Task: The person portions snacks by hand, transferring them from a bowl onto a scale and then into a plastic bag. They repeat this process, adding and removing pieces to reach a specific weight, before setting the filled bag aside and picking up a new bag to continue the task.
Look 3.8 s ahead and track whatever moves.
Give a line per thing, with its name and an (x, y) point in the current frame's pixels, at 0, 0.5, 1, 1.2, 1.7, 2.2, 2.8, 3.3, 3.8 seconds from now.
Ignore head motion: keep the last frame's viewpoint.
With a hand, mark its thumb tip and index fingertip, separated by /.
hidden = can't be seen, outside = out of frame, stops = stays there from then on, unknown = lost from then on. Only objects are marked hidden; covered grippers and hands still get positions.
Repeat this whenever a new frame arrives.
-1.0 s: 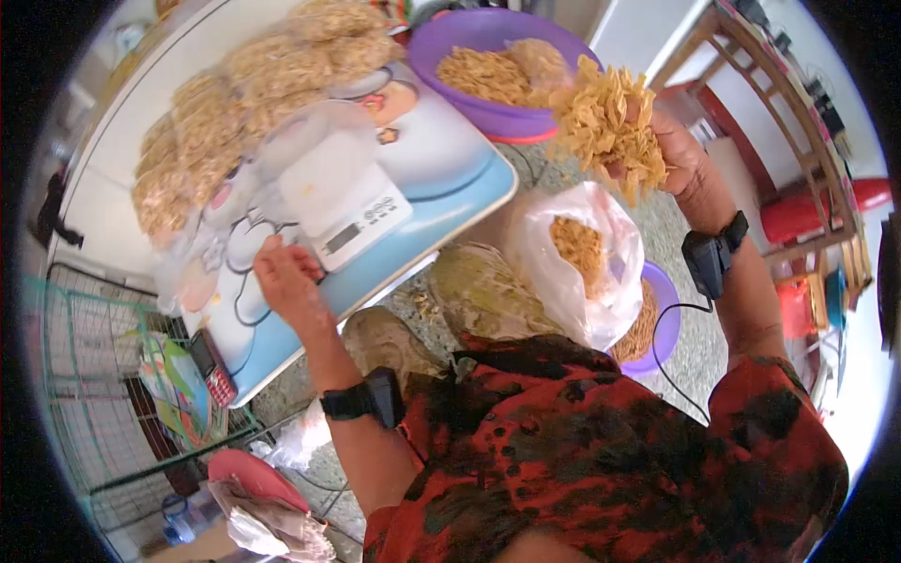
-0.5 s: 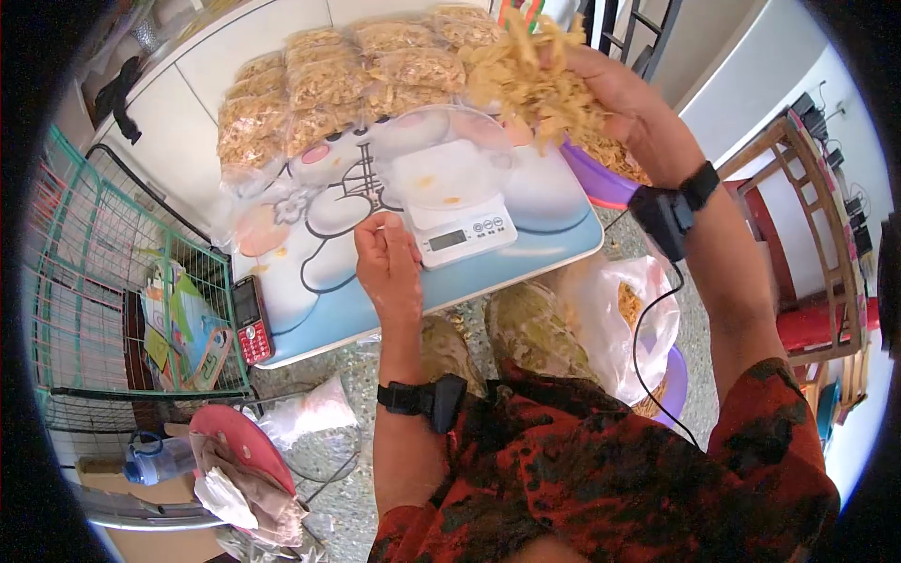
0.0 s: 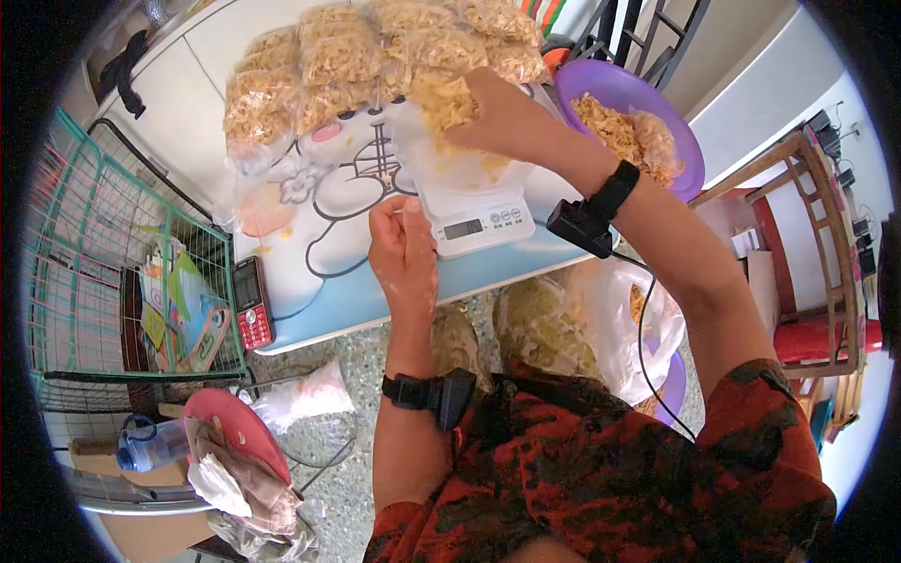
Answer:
handful of yellow snack strips: (450, 115) (455, 142) (465, 139) stops
left hand: (411, 199)/(412, 203) (413, 201)/(413, 205) (413, 201)/(414, 205) (415, 200)/(414, 205) (412, 200)/(417, 205) (396, 205)/(407, 207) (373, 212)/(399, 234) (378, 209)/(403, 234) (383, 206)/(408, 233)
right hand: (450, 137)/(456, 91) (469, 163)/(438, 104) (505, 61)/(496, 46) (579, 111)/(570, 100) (577, 179)/(574, 168) stops

